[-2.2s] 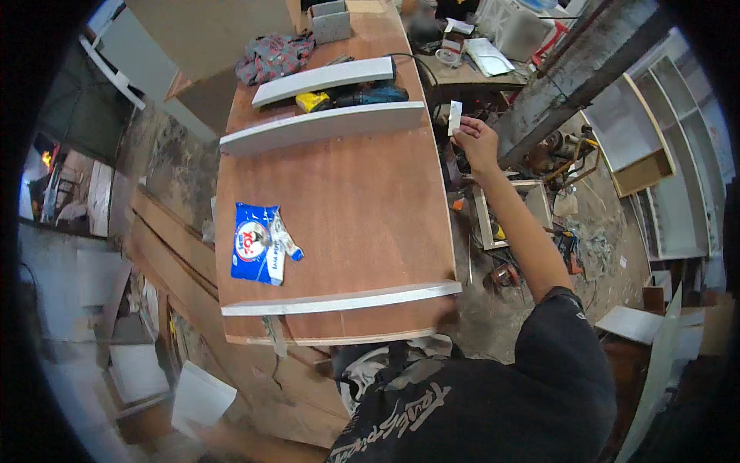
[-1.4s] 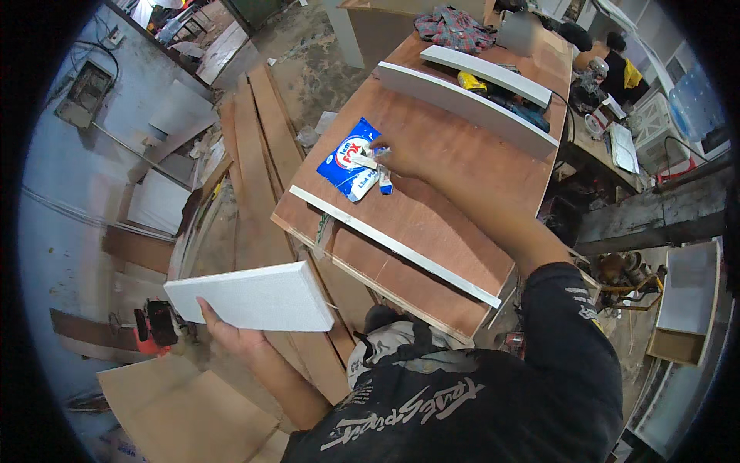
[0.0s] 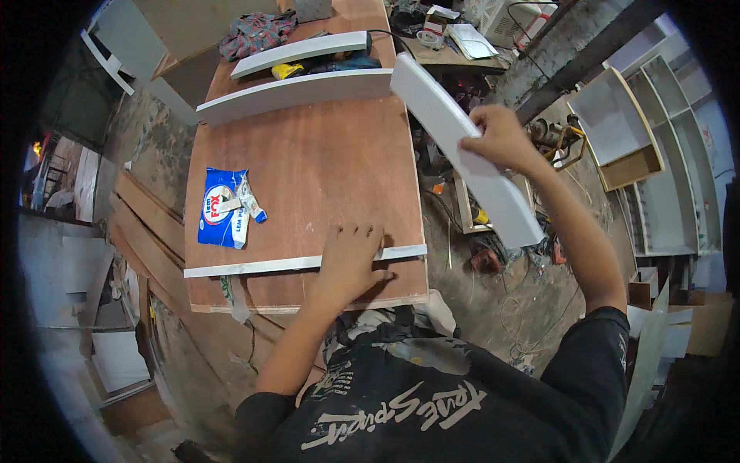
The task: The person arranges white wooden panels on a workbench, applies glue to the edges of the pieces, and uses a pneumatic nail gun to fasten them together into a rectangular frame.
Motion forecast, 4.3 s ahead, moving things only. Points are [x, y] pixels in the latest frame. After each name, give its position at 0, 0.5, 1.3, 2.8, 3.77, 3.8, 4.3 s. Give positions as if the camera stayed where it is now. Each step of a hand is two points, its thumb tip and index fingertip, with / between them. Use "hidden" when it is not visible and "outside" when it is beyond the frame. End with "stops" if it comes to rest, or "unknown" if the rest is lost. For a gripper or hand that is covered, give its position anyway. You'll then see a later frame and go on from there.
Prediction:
short white wooden panel: [465, 150] [437, 173] [408, 168] [403, 163] [391, 180] stops
long white wooden panel: [305, 263] [311, 279] [311, 288] [309, 267] [305, 275] stops
left hand: [380, 268]/[378, 233] [373, 285]/[379, 268] [371, 293]/[376, 275] [369, 270]/[374, 254] [371, 283]/[372, 259] [372, 282]/[372, 259] [370, 280]/[364, 259]
right hand: [464, 143]/[473, 130] [433, 163]/[443, 155] [398, 156]/[413, 153] [391, 148]/[406, 146] [367, 94]/[383, 73] [367, 93]/[382, 73] [372, 84]/[379, 69]

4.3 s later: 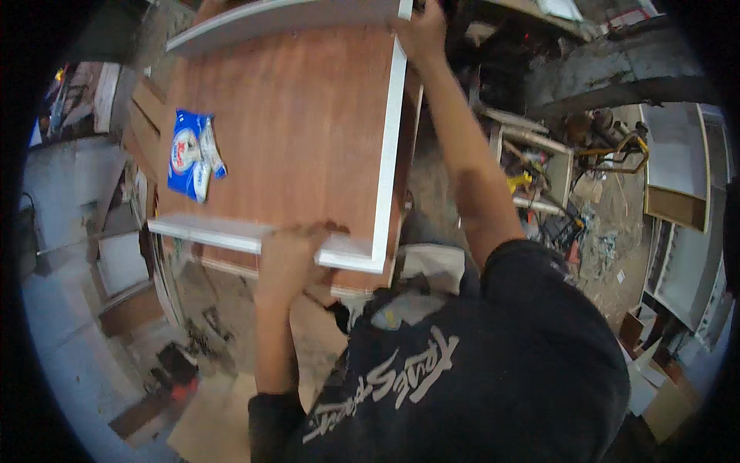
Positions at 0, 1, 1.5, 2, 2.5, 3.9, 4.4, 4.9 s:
short white wooden panel: [392, 139] [374, 156] [375, 155] [379, 139] [379, 129] [382, 134] [393, 136] [394, 143]
long white wooden panel: [257, 240] [271, 246] [268, 243] [262, 244] [248, 246] [250, 252] [243, 249] [248, 257]
long white wooden panel: [283, 16] [252, 30] [253, 27] [274, 18] stops
left hand: [325, 262]/[324, 238] [375, 247]/[347, 226] [374, 247]/[350, 231] [378, 245]/[356, 229] [377, 261]/[353, 248] [381, 271]/[357, 255] [387, 272]/[359, 258] [393, 273]/[361, 263]
right hand: [378, 11]/outside [373, 1]/outside outside [373, 7]/outside [374, 27]/[406, 8] outside outside outside

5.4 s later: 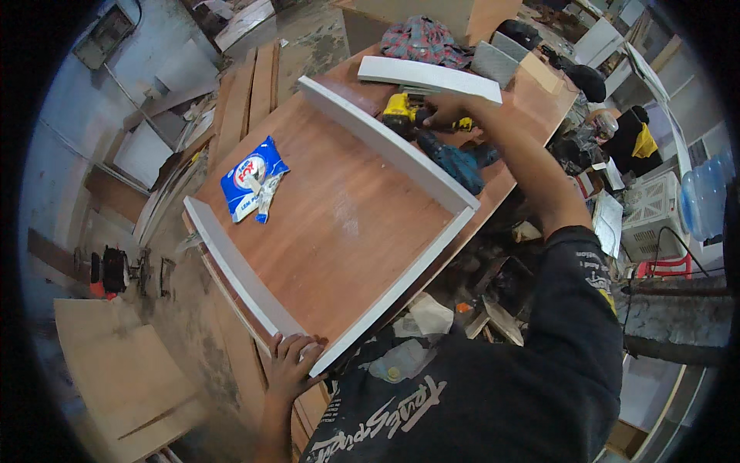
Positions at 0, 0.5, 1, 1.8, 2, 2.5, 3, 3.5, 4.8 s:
short white wooden panel: [399, 289] [409, 291] [400, 291] [387, 287] [391, 284] [390, 289] [394, 287] [390, 293] [377, 304]
long white wooden panel: [243, 284] [247, 277] [253, 286] [254, 311] [245, 303] [235, 306] [230, 298] [229, 304] [237, 322]
yellow pneumatic nail gun: [404, 112] [524, 125] [500, 431] [349, 444] [314, 437] [284, 408] stops
left hand: [327, 374]/[317, 350] [328, 370]/[321, 350] [336, 363]/[329, 345] [308, 351]/[340, 352] [303, 341]/[340, 356] [311, 347]/[332, 351] [312, 348]/[333, 357] [312, 349]/[332, 356] [315, 352]/[347, 363]
right hand: [426, 128]/[429, 117] [523, 138]/[539, 114] [482, 418]/[496, 419] [351, 434]/[380, 433] [328, 426]/[345, 421] [306, 404]/[315, 396] [305, 401]/[317, 392] [304, 397]/[316, 390] [300, 396]/[316, 390]

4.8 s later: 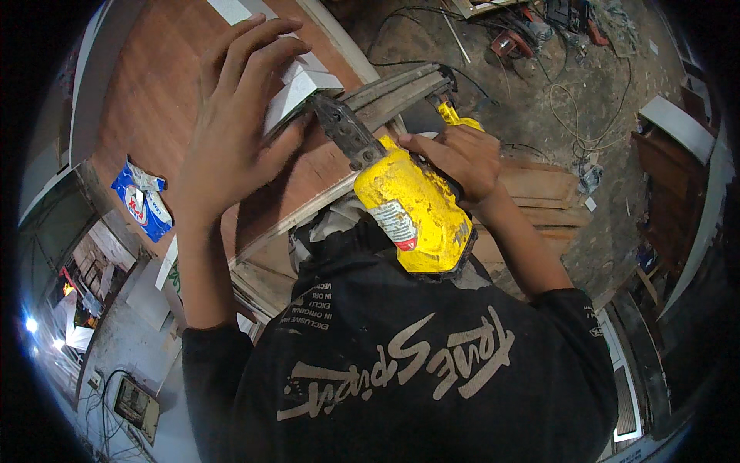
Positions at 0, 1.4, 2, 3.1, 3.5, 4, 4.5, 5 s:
short white wooden panel: [245, 14] [244, 14] [244, 14] [244, 14] [255, 40] [255, 41] outside outside
long white wooden panel: [173, 251] [229, 234] [198, 252] [266, 167] [191, 262] [188, 262] [212, 236] [230, 238]
yellow pneumatic nail gun: [410, 203] [487, 158] [478, 204] [419, 242] [421, 243] [418, 243] [463, 205] [475, 192]
left hand: [295, 111]/[304, 41] [318, 175]/[306, 130] [276, 178]/[280, 128] [280, 170]/[267, 118] [286, 170]/[305, 110] [285, 169]/[303, 111] [323, 169]/[341, 120] [343, 151]/[354, 104]
right hand: [418, 173]/[403, 134] [485, 146]/[483, 125] [479, 169]/[467, 140] [440, 208]/[418, 170] [439, 202]/[420, 166] [437, 203]/[416, 168] [454, 160]/[471, 157] [467, 155]/[488, 152]

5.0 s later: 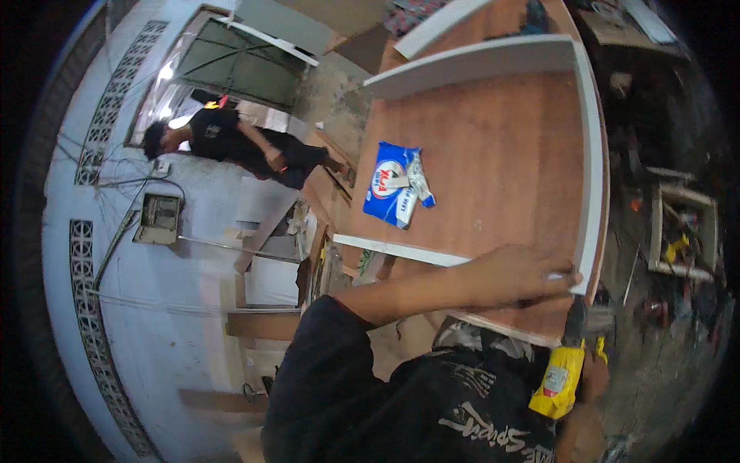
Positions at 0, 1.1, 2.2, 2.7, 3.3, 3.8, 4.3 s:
short white wooden panel: [592, 162] [552, 187] [558, 186] [557, 188] [555, 188] [555, 192] [554, 194]
long white wooden panel: [445, 259] [449, 264] [455, 269] [457, 272] [447, 271] [517, 268] [522, 263]
yellow pneumatic nail gun: [558, 377] [519, 380] [523, 379] [519, 381] [521, 381] stops
left hand: [549, 286]/[572, 267] [515, 277]/[550, 264] [524, 275]/[547, 262] [525, 283]/[556, 263] [525, 275]/[538, 266] [521, 273]/[533, 260] [511, 268]/[519, 263]
right hand: [577, 349]/[586, 359] [541, 365]/[556, 340] [545, 366]/[561, 338] [545, 364]/[557, 341] [542, 367]/[559, 340] [543, 364]/[553, 345] [547, 364]/[561, 341]

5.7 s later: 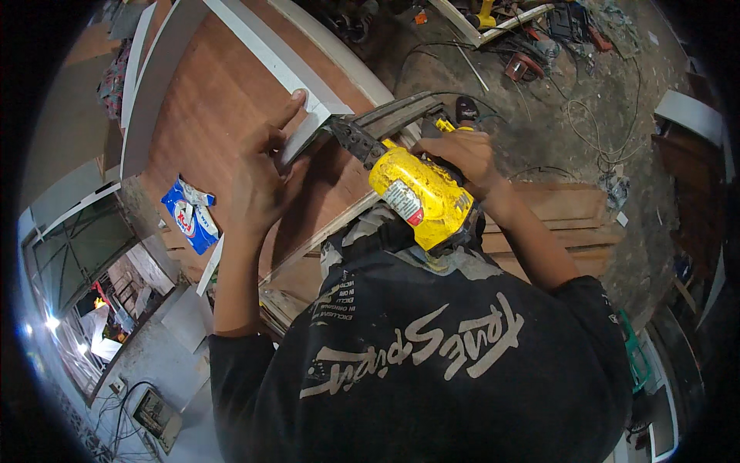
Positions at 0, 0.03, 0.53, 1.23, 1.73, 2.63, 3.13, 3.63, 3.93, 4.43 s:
short white wooden panel: [272, 54] [272, 54] [271, 54] [271, 52] [276, 60] [261, 80] [257, 84] [266, 87] [270, 92] [277, 89]
long white wooden panel: [287, 155] [287, 155] [287, 155] [285, 155] [257, 195] [328, 140] [329, 133] [324, 118] [320, 129] [318, 127]
yellow pneumatic nail gun: [420, 194] [420, 194] [416, 199] [411, 194] [498, 210] [493, 193] [481, 174] [484, 197] [484, 205] [439, 197]
left hand: [298, 156]/[277, 133] [297, 155]/[276, 134] [305, 153]/[278, 138] [303, 149]/[281, 122] [262, 207]/[238, 167] [310, 109]/[246, 74] [313, 113]/[254, 63] [344, 111]/[257, 54] [342, 132]/[297, 58] [349, 123]/[297, 63]
right hand: [427, 171]/[417, 145] [427, 171]/[417, 145] [422, 173]/[416, 147] [424, 173]/[414, 147] [500, 193]/[500, 175] [494, 174]/[492, 155] [482, 156]/[480, 137] [483, 166]/[470, 150] [486, 171]/[467, 158] [465, 166]/[435, 140]

